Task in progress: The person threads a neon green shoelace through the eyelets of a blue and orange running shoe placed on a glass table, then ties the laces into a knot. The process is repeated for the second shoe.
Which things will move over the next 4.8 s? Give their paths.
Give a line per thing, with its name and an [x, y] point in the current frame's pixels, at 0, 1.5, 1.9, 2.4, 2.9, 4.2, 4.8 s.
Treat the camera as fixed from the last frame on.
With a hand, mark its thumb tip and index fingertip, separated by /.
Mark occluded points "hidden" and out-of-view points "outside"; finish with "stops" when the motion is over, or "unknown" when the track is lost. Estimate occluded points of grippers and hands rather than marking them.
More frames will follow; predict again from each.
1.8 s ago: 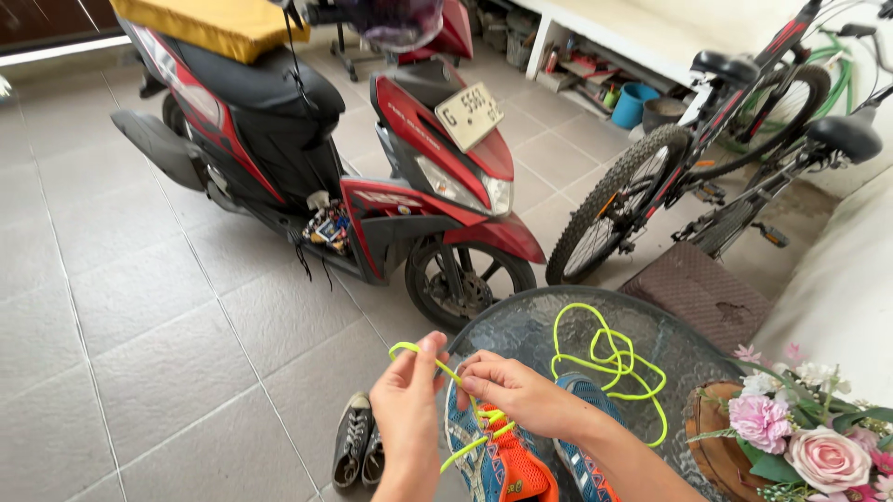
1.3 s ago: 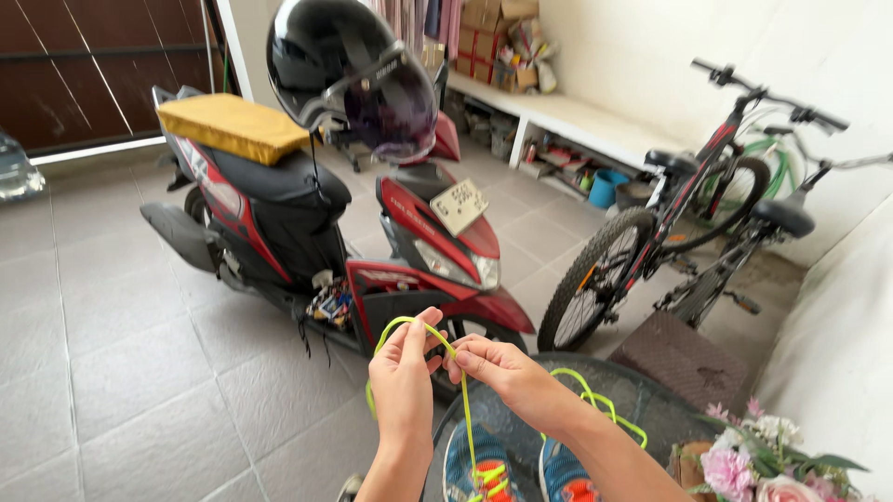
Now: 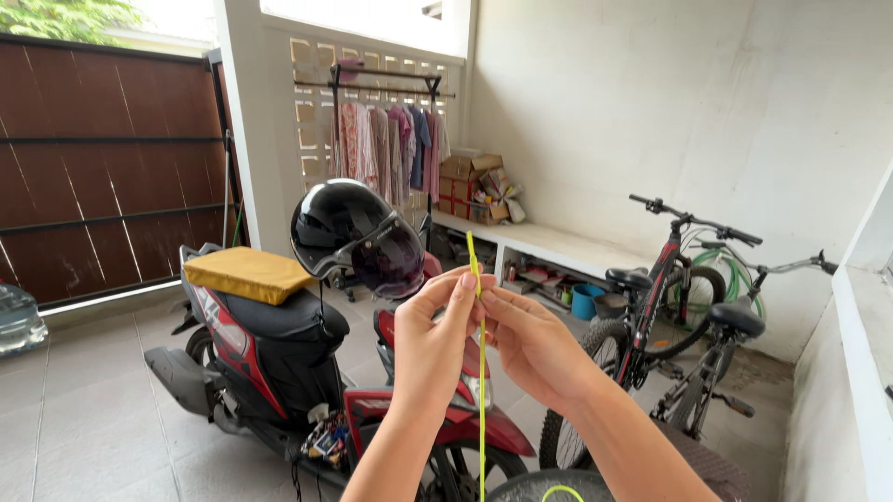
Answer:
neon green shoelace: [481, 335] outside outside outside outside outside outside
left hand: [472, 274]/[491, 277] outside outside outside outside outside outside
right hand: [490, 293]/[468, 299] outside outside outside outside outside outside

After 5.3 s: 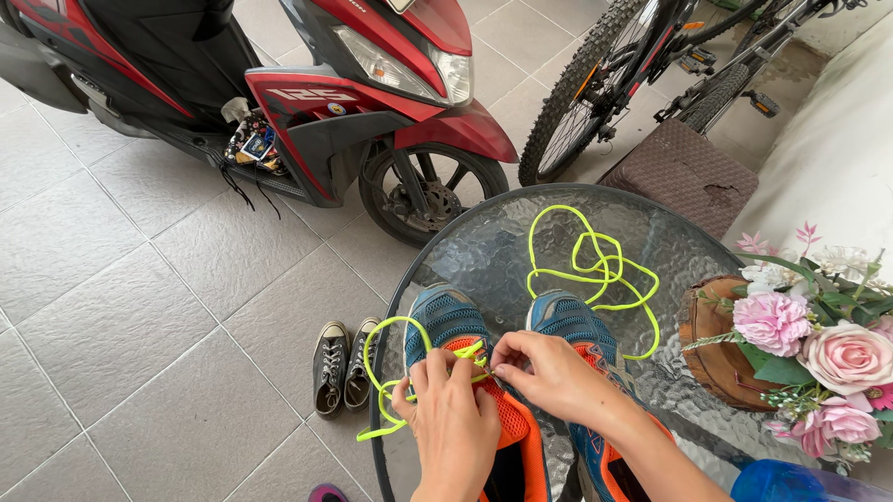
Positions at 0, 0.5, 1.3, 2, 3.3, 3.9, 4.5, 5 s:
blue and orange running shoe: [484, 395] [486, 398] [481, 408] [464, 381] stops
neon green shoelace: [465, 354] [481, 368] [470, 372] [442, 338] [446, 340] stops
left hand: [483, 394]/[476, 367] [480, 401]/[477, 374] [453, 410]/[438, 392] [445, 378]/[410, 342] [439, 379]/[420, 364] [440, 379]/[418, 367] [441, 378]/[425, 379] [443, 378]/[426, 377]
right hand: [499, 369]/[500, 365] [577, 362]/[583, 363] [534, 377]/[543, 378] [498, 349]/[498, 345] [517, 333]/[519, 324] [547, 343]/[558, 344] [531, 343]/[547, 352] [484, 340]/[491, 335]

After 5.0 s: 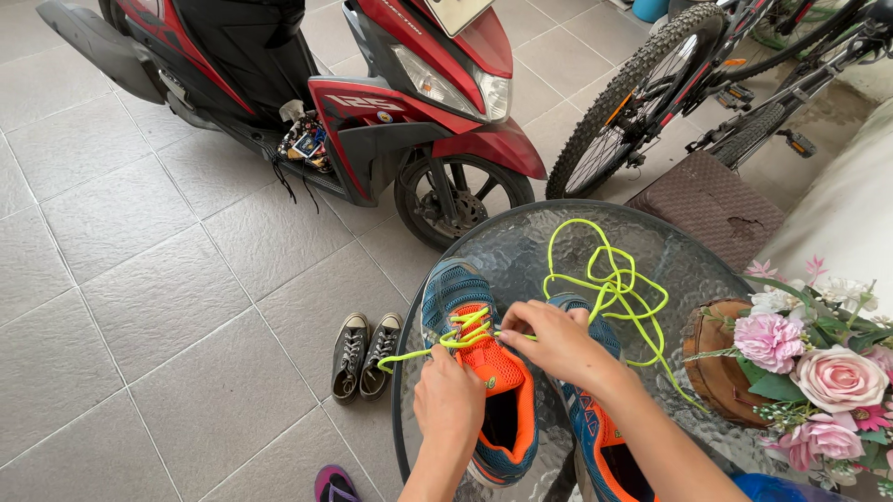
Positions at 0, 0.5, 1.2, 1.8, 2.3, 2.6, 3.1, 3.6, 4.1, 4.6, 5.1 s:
neon green shoelace: [472, 329] [475, 327] [473, 326] [477, 328] [476, 329] [477, 324] [483, 344] [491, 337] [485, 336] [477, 341] [479, 346]
left hand: [462, 364]/[446, 362] [461, 363]/[448, 361] [464, 364]/[448, 361] [464, 367]/[449, 364] [472, 365]/[451, 360] [482, 353]/[465, 331] [476, 355]/[469, 341] [486, 350]/[487, 332] [474, 340]/[474, 324] [476, 359]/[430, 320] [463, 356]/[455, 365]
right hand: [503, 332]/[509, 329] [551, 330]/[559, 333] [501, 336]/[503, 330] [508, 325]/[514, 340] [505, 340]/[502, 331] [500, 333]/[504, 327] [507, 349]/[510, 360] [506, 355]/[505, 345] [500, 347]/[500, 356] [501, 347]/[506, 359] [507, 355]/[512, 367]

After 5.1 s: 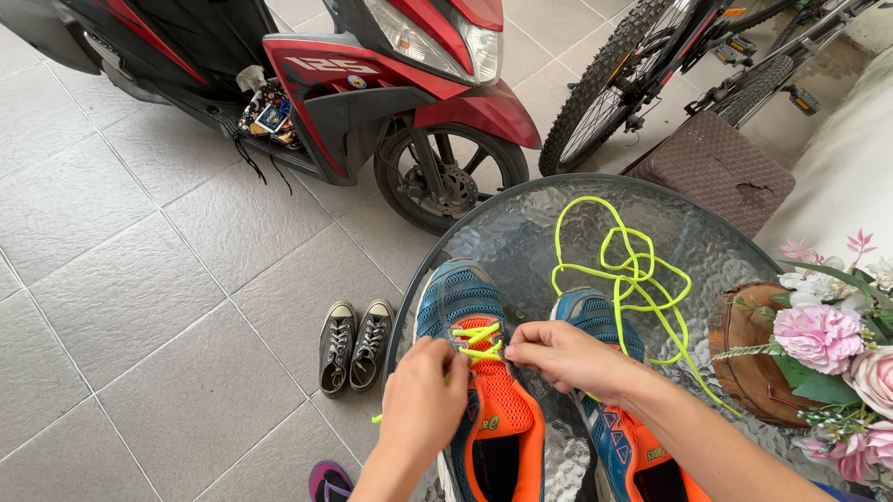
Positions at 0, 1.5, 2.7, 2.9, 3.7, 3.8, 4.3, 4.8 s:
blue and orange running shoe: [486, 379] [487, 412] stops
neon green shoelace: [479, 343] [532, 384] hidden hidden hidden hidden [646, 495] [530, 400]
left hand: [461, 357]/[452, 366] [471, 180]/[436, 259] unknown
right hand: [510, 351]/[517, 365] [659, 225]/[708, 271] unknown

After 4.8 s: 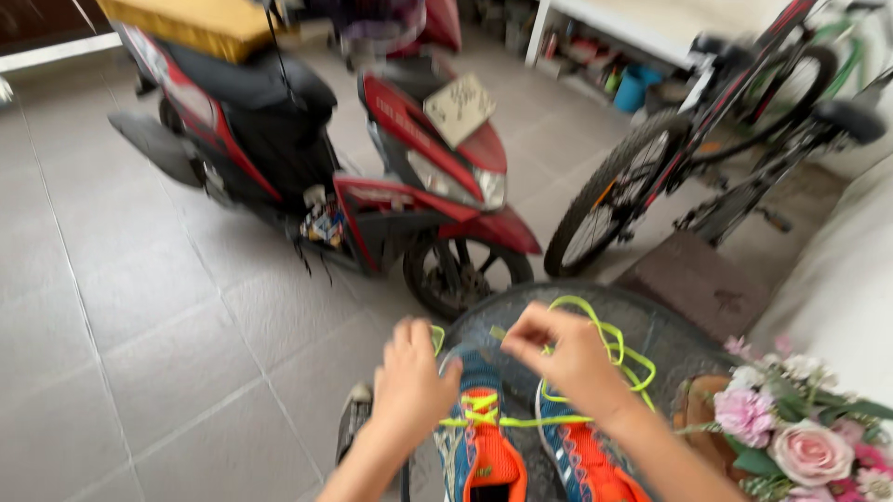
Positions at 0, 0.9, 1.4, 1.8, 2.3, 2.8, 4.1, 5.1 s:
blue and orange running shoe: [481, 439] [472, 440] [474, 450] [474, 441] [474, 442] [482, 435] [473, 431] [470, 421]
neon green shoelace: [488, 413] [476, 415] [478, 414] [480, 410] [471, 420] [479, 402] stops
left hand: [455, 366]/[426, 325] [450, 452]/[448, 437] [450, 451]/[449, 440] [465, 438]/[453, 437] [452, 425]/[449, 433] [432, 414]/[433, 421] [439, 427]/[445, 441] [462, 423]/[451, 434]
right hand: [507, 345]/[515, 340] [478, 446]/[482, 440] [472, 445]/[479, 442] [469, 443]/[474, 435] [472, 445]/[476, 411] [524, 399]/[519, 380] [469, 437]/[480, 439] [475, 437]/[482, 433]

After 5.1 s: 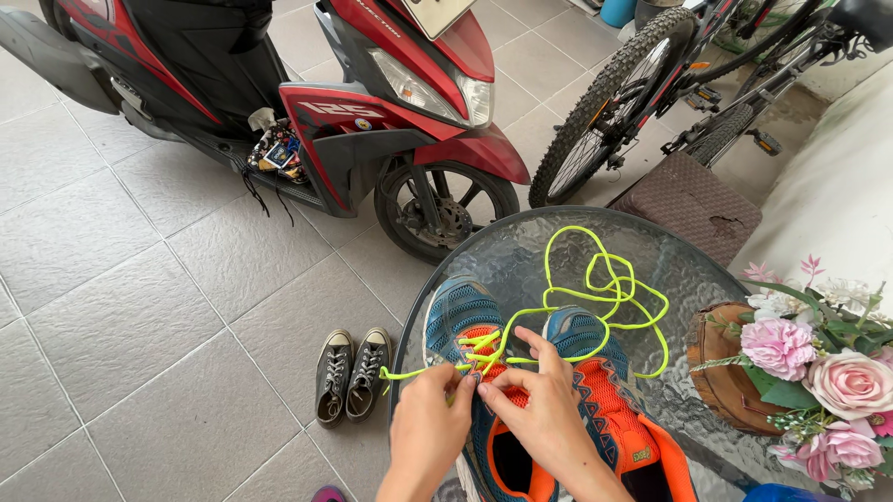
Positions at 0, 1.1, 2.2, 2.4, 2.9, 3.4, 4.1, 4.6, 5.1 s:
blue and orange running shoe: [491, 388] [497, 376] [497, 376] [497, 376] [497, 376] [497, 376] [487, 358] [487, 377] [494, 371]
neon green shoelace: [486, 354] [490, 360] [501, 352] [501, 352] [505, 328] [485, 340] stops
left hand: [469, 380]/[455, 392] [467, 392]/[459, 392] [450, 396]/[441, 403] [445, 394]/[440, 400] [445, 365]/[447, 372] [449, 373]/[446, 379] [444, 393]/[442, 403] [445, 384]/[451, 401] [477, 364]/[469, 379]
right hand: [485, 395]/[490, 389] [532, 357]/[521, 334] [589, 261]/[583, 252] [604, 263]/[590, 265] [628, 249]/[614, 251] [529, 365]/[539, 371] [486, 377]/[504, 379] [497, 381]/[509, 383] [497, 378]/[506, 377]

